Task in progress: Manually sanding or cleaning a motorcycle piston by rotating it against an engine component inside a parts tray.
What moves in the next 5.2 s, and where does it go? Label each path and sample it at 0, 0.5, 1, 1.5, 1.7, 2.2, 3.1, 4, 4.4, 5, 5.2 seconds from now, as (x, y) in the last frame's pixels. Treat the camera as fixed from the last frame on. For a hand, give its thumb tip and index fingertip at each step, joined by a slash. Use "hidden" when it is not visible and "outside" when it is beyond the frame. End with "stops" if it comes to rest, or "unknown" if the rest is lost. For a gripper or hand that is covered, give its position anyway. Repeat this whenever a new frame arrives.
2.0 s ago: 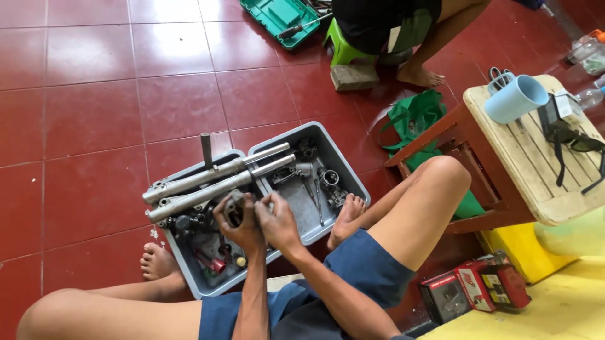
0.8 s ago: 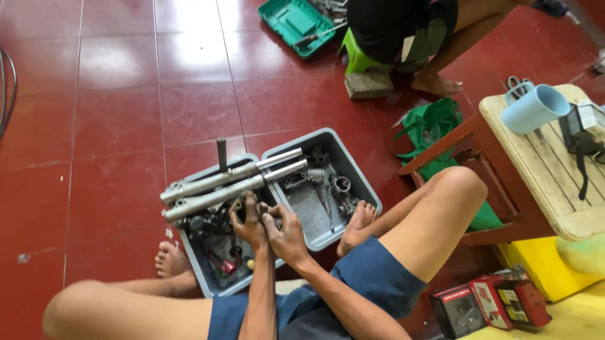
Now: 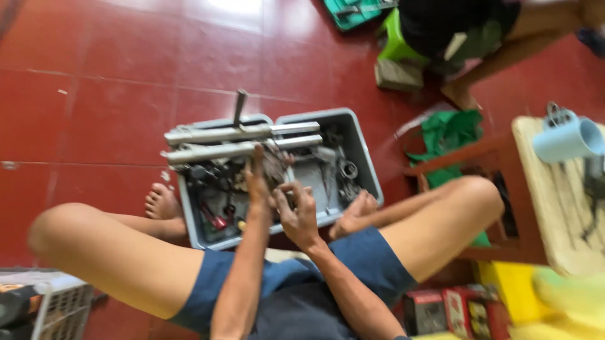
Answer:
round grey metal engine part: (272, 167) (282, 172) (277, 175) (278, 177) (280, 179) (269, 179) (235, 173) (238, 171) (248, 177) (248, 171) (247, 171)
left hand: (260, 141)/(259, 143) (270, 150)/(280, 141) (270, 158)/(272, 163) (289, 160)/(279, 161) (277, 160)/(270, 164) (258, 157)/(254, 164) (207, 154)/(223, 157) (207, 157)/(231, 158) (233, 161)/(234, 163) (243, 162)/(233, 158) (241, 162)/(237, 158)
right hand: (277, 193)/(277, 194) (290, 168)/(289, 173) (282, 180)/(282, 181) (291, 179)/(290, 179) (293, 182)/(289, 183) (283, 185)/(280, 187) (299, 180)/(305, 175) (287, 195)/(283, 193) (284, 219)/(289, 221) (273, 229)/(275, 224) (279, 218)/(279, 221)

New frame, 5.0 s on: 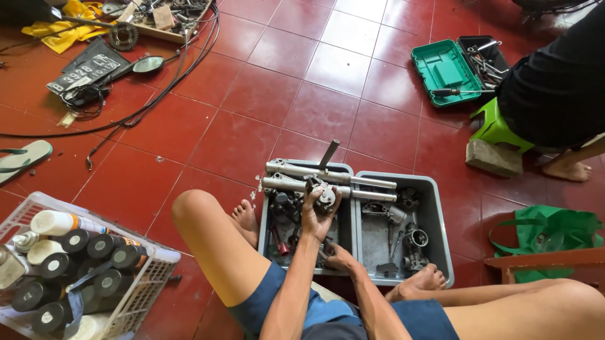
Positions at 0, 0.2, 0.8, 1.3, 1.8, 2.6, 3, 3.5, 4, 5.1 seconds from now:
round grey metal engine part: (323, 196) (323, 196) (342, 218) (340, 217) (339, 217) (346, 225) (347, 223) (348, 225) (344, 221) (348, 217)
brush with orange-brown handle: (328, 250) (329, 249) (381, 219) (375, 219) (372, 228) (383, 218) (376, 224) (379, 218) (375, 215) (391, 215)
left hand: (322, 187)/(315, 182) (320, 187)/(317, 182) (346, 198)/(346, 199) (341, 202)/(340, 200) (340, 203)/(344, 203) (345, 208)/(348, 210) (343, 203)/(349, 208) (347, 210)/(353, 214) (335, 206)/(344, 216) (348, 199)/(351, 200)
right hand: (323, 262)/(326, 258) (332, 253)/(331, 256) (360, 213)/(356, 211) (356, 218)/(353, 216) (353, 218)/(351, 216) (369, 215)/(363, 218) (360, 216)/(357, 218) (366, 213)/(362, 219) (361, 216)/(358, 216) (371, 213)/(366, 224)

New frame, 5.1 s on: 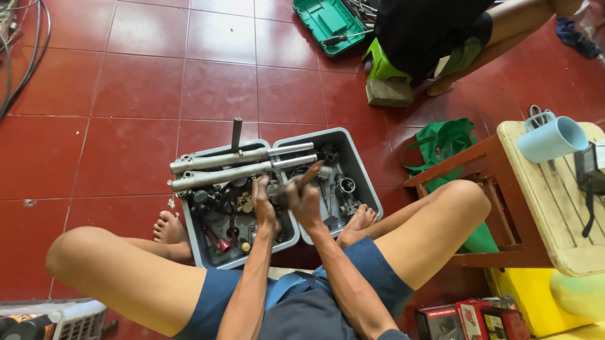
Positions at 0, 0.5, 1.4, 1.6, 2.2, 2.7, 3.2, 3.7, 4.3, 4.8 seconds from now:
round grey metal engine part: (273, 194) (273, 193) (271, 189) (276, 194) (276, 194) (271, 192) (270, 190) (263, 181) (272, 182) (263, 184)
brush with orange-brown handle: (305, 178) (299, 180) (298, 181) (319, 175) (307, 184) (301, 176) (308, 181) (317, 180) (296, 184) (312, 178)
left hand: (265, 177)/(270, 177) (273, 178)/(271, 175) (268, 175)/(263, 174) (268, 173)/(267, 173) (263, 175)/(276, 183) (250, 184)/(263, 186) (251, 183)/(256, 176) (259, 178)/(253, 169) (280, 176)/(266, 172) (256, 172)/(250, 173)
right hand: (286, 183)/(287, 195) (281, 183)/(284, 191) (283, 185)/(282, 193) (297, 175)/(293, 183) (288, 179)/(288, 193) (282, 182)/(286, 194) (295, 187)/(288, 189) (301, 177)/(299, 174) (282, 182)/(285, 185) (294, 177)/(293, 174)

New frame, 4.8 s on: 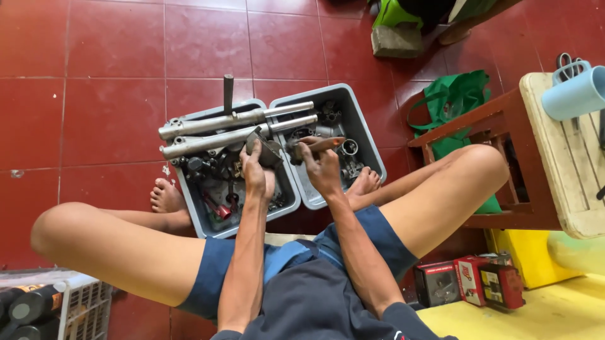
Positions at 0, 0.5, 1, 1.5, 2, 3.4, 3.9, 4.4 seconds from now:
round grey metal engine part: (264, 151) (282, 157) (279, 155) (272, 157) (274, 157) (257, 154) (261, 154) (264, 150)
brush with orange-brown handle: (317, 146) (340, 132) (305, 140) (311, 142) (314, 143) (321, 149) (291, 175) (321, 144)
left hand: (256, 139)/(249, 139) (276, 144)/(270, 140) (280, 145)/(272, 140) (260, 141)/(262, 146) (267, 142)/(270, 145) (235, 137)/(255, 138) (242, 141)/(256, 137) (243, 136)/(259, 137)
right hand: (298, 145)/(296, 142) (322, 125)/(319, 126) (289, 143)/(290, 141) (287, 146)/(290, 145) (290, 145)/(290, 144) (307, 143)/(298, 147) (278, 164)/(270, 155) (317, 138)/(312, 136)

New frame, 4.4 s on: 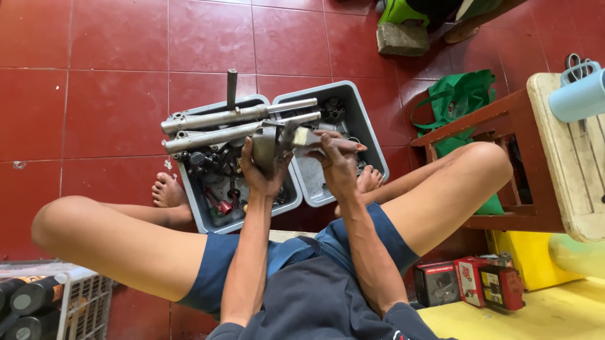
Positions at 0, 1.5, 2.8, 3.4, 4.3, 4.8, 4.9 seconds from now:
round grey metal engine part: (268, 146) (275, 141) (281, 157) (280, 158) (282, 160) (272, 144) (270, 144)
brush with orange-brown handle: (326, 142) (283, 172) (315, 120) (319, 126) (323, 115) (288, 180) (286, 184)
left hand: (248, 132)/(264, 133) (259, 135)/(267, 122) (252, 139)/(284, 135) (251, 140)/(278, 135) (268, 140)/(280, 144) (256, 142)/(269, 139) (253, 142)/(267, 140)
right hand: (323, 135)/(317, 133) (275, 160)/(271, 151) (297, 138)/(301, 135) (295, 139)/(303, 136) (301, 134)/(304, 130) (276, 162)/(278, 158) (275, 167)/(277, 161)

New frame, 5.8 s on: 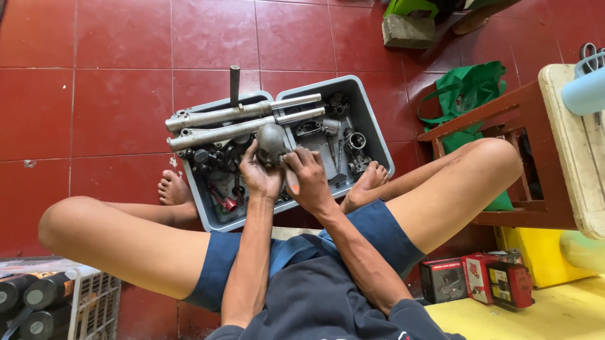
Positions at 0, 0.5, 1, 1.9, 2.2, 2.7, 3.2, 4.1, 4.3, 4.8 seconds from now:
round grey metal engine part: (271, 143) (289, 157) (277, 145) (273, 159) (284, 154) (278, 149) (279, 156) (287, 157) (277, 150) (270, 150)
brush with orange-brown handle: (291, 175) (336, 113) (287, 165) (286, 153) (310, 103) (285, 155) (300, 152) (314, 163) (320, 153) (281, 163)
left hand: (255, 140)/(265, 137) (271, 139)/(284, 140) (251, 137)/(267, 138) (240, 144)/(278, 134) (241, 143)/(280, 137) (243, 147)/(279, 136) (266, 140)/(281, 135) (266, 137)/(285, 141) (261, 139)/(268, 135) (266, 143)/(264, 138)
right hand: (284, 163)/(284, 162) (305, 132)/(311, 126) (280, 167)/(278, 163) (274, 153)/(274, 150) (290, 130)/(291, 128) (274, 151)/(278, 145) (304, 140)/(296, 134) (312, 146)/(310, 144) (308, 148)/(310, 145) (287, 157)/(278, 153)

